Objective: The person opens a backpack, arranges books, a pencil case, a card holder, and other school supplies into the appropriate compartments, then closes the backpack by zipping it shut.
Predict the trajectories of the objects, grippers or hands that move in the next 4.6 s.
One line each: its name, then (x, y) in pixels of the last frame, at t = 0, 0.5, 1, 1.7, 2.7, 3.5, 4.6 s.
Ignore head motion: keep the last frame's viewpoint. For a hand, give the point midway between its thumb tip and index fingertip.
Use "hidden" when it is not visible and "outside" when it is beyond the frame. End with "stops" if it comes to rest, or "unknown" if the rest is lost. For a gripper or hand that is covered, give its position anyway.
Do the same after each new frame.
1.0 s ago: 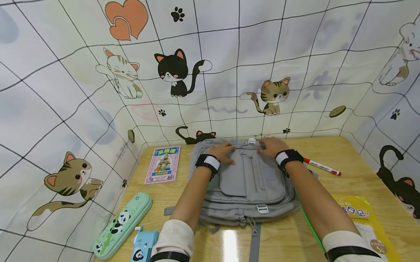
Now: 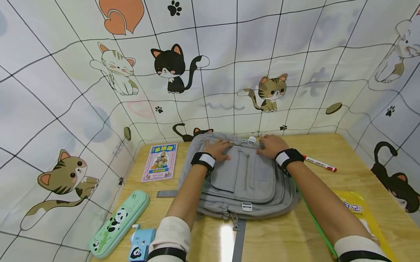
left hand: (234, 151) (233, 151) (232, 151) (234, 155) (235, 155) (235, 155) (275, 211)
right hand: (259, 147) (229, 194) (234, 221) (237, 222) (268, 228) (294, 213) (293, 206)

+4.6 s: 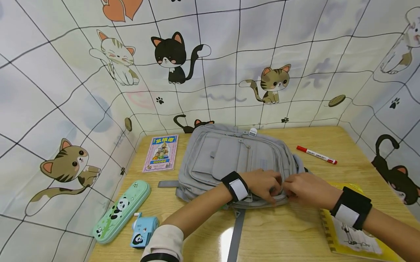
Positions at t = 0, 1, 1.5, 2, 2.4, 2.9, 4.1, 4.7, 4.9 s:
gray backpack: (238, 164) (237, 165) (238, 165) (241, 165) (241, 168) (242, 173) (244, 175) stops
yellow spiral-bound book: (351, 225) (351, 225) (351, 225) (350, 218) (358, 228) (360, 234) (359, 220) stops
left hand: (275, 202) (276, 203) (278, 204) (273, 208) (260, 213) (245, 213) (202, 147) (216, 137) (218, 135)
right hand: (293, 198) (293, 160) (278, 141) (289, 149) (294, 161) (295, 171) (272, 147) (285, 159) (286, 162)

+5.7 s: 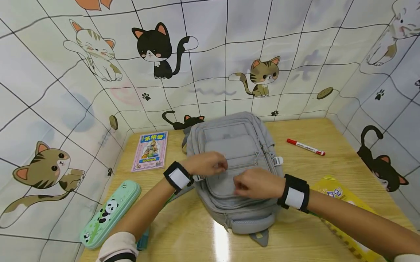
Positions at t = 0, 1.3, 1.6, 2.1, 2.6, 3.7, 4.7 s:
left hand: (227, 170) (221, 212) (225, 211) (243, 213) (241, 212) (252, 213) (253, 214)
right hand: (240, 192) (250, 212) (260, 210) (264, 211) (279, 204) (288, 197) (292, 174)

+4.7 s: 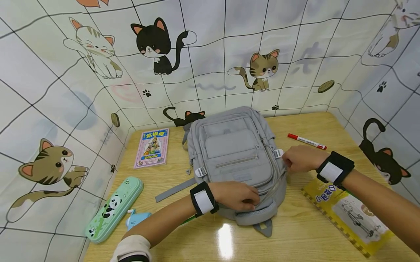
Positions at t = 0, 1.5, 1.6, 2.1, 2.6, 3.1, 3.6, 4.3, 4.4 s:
left hand: (254, 208) (253, 210) (253, 210) (253, 208) (247, 185) (243, 170) (230, 168) (188, 135) (172, 134)
right hand: (293, 169) (284, 143) (282, 142) (281, 141) (265, 159) (263, 173) (258, 155) (256, 148) (255, 148)

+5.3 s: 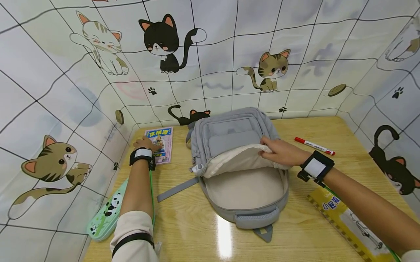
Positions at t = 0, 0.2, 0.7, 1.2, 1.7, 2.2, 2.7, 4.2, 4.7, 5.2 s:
pink illustrated book: (157, 146) (157, 146) (159, 146) (164, 135) (194, 133) (228, 163) (245, 191) (236, 180) (238, 171) (240, 171)
left hand: (154, 142) (153, 141) (150, 140) (158, 124) (184, 117) (218, 145) (240, 173) (233, 165) (231, 163) (225, 164)
right hand: (264, 153) (264, 153) (264, 153) (263, 151) (263, 149) (261, 145) (262, 145) (265, 137) stops

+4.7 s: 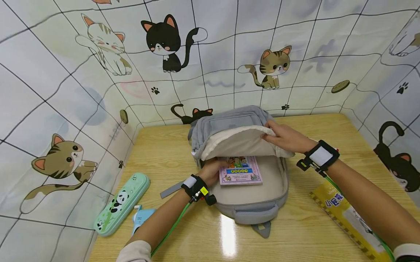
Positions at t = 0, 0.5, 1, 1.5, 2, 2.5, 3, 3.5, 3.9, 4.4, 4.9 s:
pink illustrated book: (240, 168) (241, 168) (242, 163) (242, 161) (242, 161) (244, 160) (245, 162) (245, 162) (245, 162) hidden hidden
left hand: (233, 161) (227, 162) (228, 161) (228, 164) (227, 162) (230, 163) (224, 168) (198, 155) (220, 141) (233, 161) (233, 163)
right hand: (266, 135) (267, 135) (266, 135) (266, 136) (266, 137) (266, 138) (267, 139) (266, 141) (267, 145) (267, 155) (292, 160)

